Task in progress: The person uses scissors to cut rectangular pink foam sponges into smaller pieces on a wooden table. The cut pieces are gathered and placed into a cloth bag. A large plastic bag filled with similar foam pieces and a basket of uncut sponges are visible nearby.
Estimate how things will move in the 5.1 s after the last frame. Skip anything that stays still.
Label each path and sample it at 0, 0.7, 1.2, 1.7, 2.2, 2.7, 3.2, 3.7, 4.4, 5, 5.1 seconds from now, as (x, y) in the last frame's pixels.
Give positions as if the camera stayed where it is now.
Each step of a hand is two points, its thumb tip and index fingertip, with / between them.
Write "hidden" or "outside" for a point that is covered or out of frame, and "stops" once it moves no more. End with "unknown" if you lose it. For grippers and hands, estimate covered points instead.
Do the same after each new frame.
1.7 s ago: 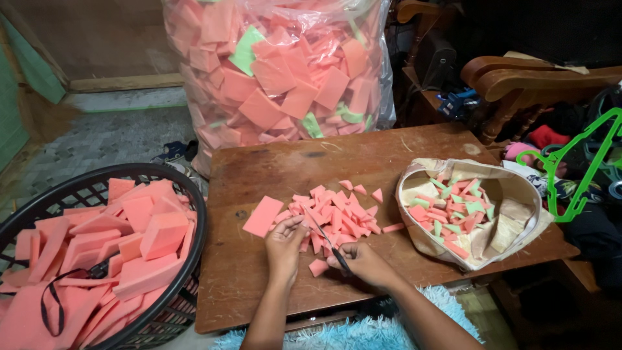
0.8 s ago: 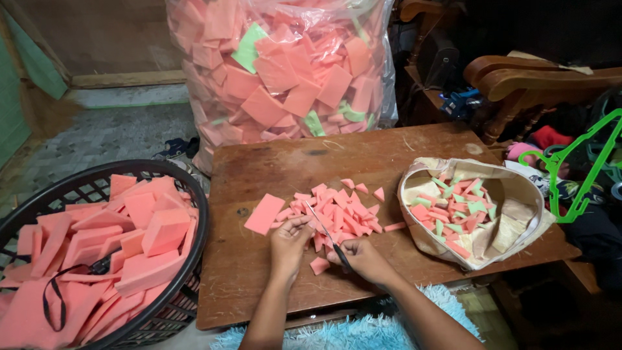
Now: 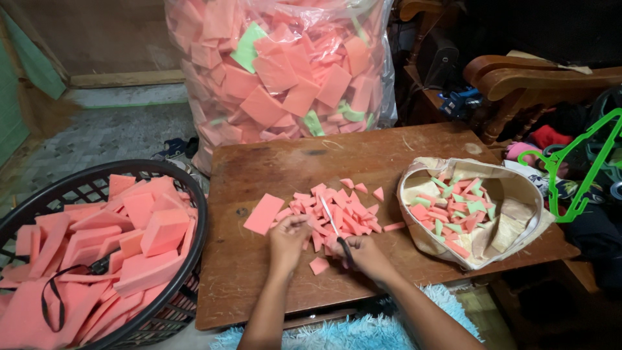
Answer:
rectangular pink foam sponge: (263, 214) (265, 213) (261, 209) (275, 197) (313, 207) (319, 216) (321, 217) (319, 214) (319, 214) (318, 220) (317, 221)
left hand: (310, 223)/(310, 218) (263, 223)/(245, 210) (264, 222)/(251, 214) (281, 217)/(277, 213) (310, 227)/(310, 217) (315, 234)/(304, 207) (315, 236)/(317, 220) (315, 234)/(314, 214) (313, 234)/(313, 216) (318, 242)/(319, 217) (316, 244)/(317, 213)
right hand: (334, 246)/(339, 256) (338, 244)/(337, 256) (336, 247)/(336, 259) (337, 252)/(331, 249) (343, 248)/(334, 245) (346, 243)/(337, 246) (344, 245)/(335, 248) (346, 245)/(336, 246) (346, 244)/(341, 251) (342, 246)/(343, 253) (341, 249)/(340, 255)

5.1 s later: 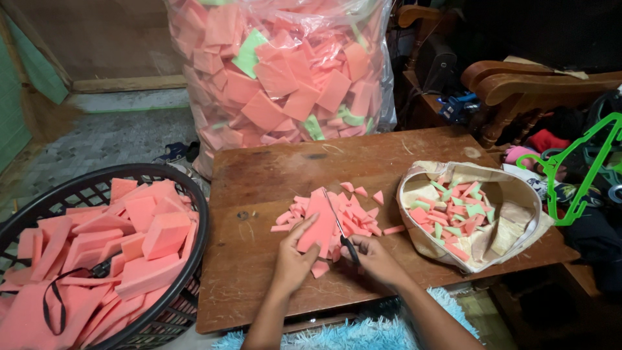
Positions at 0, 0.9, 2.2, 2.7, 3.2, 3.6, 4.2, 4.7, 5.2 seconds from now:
rectangular pink foam sponge: (318, 222) (319, 226) (304, 214) (307, 219) (314, 224) (313, 224) (316, 226) (302, 212) (302, 216)
left hand: (317, 245)/(318, 214) (312, 252)/(322, 223) (294, 222)/(292, 214) (296, 224)/(295, 215) (303, 229)/(303, 219) (302, 228)/(302, 219) (304, 230)/(305, 222) (293, 222)/(292, 218) (296, 224)/(294, 218)

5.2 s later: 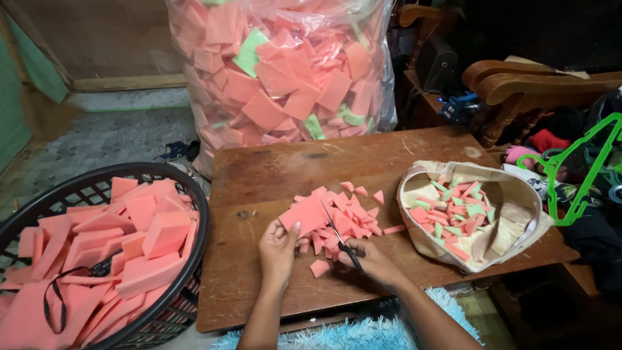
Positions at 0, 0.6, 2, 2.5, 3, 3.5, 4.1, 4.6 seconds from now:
rectangular pink foam sponge: (303, 216) (303, 219) (317, 223) (317, 227) (318, 229) (320, 234) (299, 211) (312, 218)
left hand: (297, 224)/(295, 218) (298, 225)/(292, 215) (312, 235)/(315, 222) (311, 236)/(314, 223) (312, 238)/(315, 225) (313, 240)/(316, 230) (295, 225)/(285, 208) (311, 230)/(302, 211)
right hand: (339, 257)/(340, 259) (336, 259)/(346, 264) (339, 252)/(337, 256) (339, 252)/(338, 255) (338, 251)/(337, 258) (340, 251)/(340, 259) (344, 245)/(340, 256) (336, 259)/(337, 262)

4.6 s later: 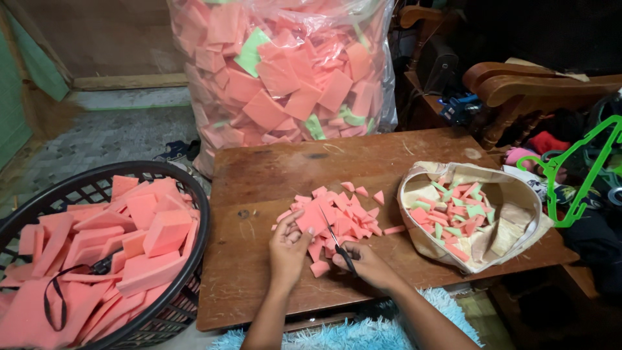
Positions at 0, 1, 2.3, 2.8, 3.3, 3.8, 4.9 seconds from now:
black-handled scissors: (335, 242) (338, 241) (333, 247) (333, 247) (334, 247) (337, 244) (348, 233)
left hand: (310, 230)/(301, 211) (318, 235)/(311, 214) (303, 226)/(301, 216) (312, 229)/(297, 215) (316, 233)/(306, 220) (323, 236)/(313, 224) (306, 231)/(300, 216)
right hand: (335, 259)/(336, 261) (335, 258)/(337, 261) (329, 265)/(336, 267) (329, 265)/(338, 268) (329, 262)/(335, 267) (332, 257)/(337, 266) (341, 240)/(340, 253)

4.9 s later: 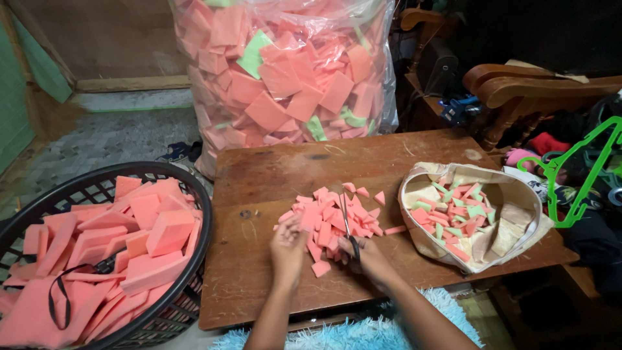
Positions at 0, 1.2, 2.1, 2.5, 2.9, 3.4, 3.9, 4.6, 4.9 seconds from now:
black-handled scissors: (348, 233) (335, 248) (353, 234) (389, 208) (391, 212) (358, 209) (358, 203) (319, 220) (304, 219)
rectangular pink foam sponge: (308, 218) (317, 233) (299, 224) hidden hidden hidden hidden hidden hidden
left hand: (306, 231)/(300, 216) (317, 237)/(318, 226) (301, 228)/(293, 209) (316, 237)/(283, 206) (327, 237)/(291, 205) (342, 228)/(319, 204) (319, 218)/(301, 199) (327, 232)/(321, 212) (314, 227)/(313, 213)
right hand: (341, 240)/(339, 253) (328, 262)/(334, 269) (345, 244)/(346, 252) (377, 216)/(376, 216) (381, 209)/(381, 205) (346, 208)/(352, 202) (343, 207)/(368, 188) (316, 231)/(314, 229) (307, 236)/(304, 231)

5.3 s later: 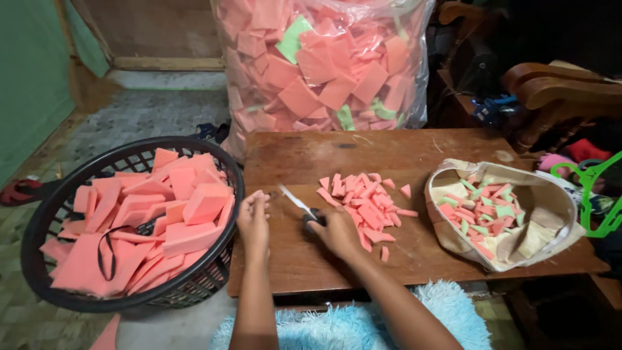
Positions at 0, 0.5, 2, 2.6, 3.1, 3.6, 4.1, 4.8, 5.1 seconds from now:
black-handled scissors: (306, 210) (291, 229) (279, 228) stops
handful of cut pink foam pieces: hidden hidden (385, 199) (459, 176) (460, 187) hidden hidden hidden hidden
beige cloth bag: (502, 213) (502, 213) (502, 213) (502, 213) (493, 202) (474, 202) (505, 190) (503, 188) (497, 191)
left hand: (260, 197)/(262, 192) (282, 203)/(279, 201) (352, 222)/(339, 201) (417, 210)/(410, 199) (428, 204)/(427, 177) (418, 196)/(415, 167) (437, 154)/(442, 120) (437, 173)/(441, 139) (436, 190)/(436, 164)
right hand: (310, 224)/(318, 214) (298, 236)/(298, 228) (386, 200)/(390, 190) (461, 172)/(463, 168) (455, 190)/(461, 173) (525, 191)/(563, 176) (602, 176)/(585, 166) (588, 184)/(604, 141) (523, 180)/(539, 158)

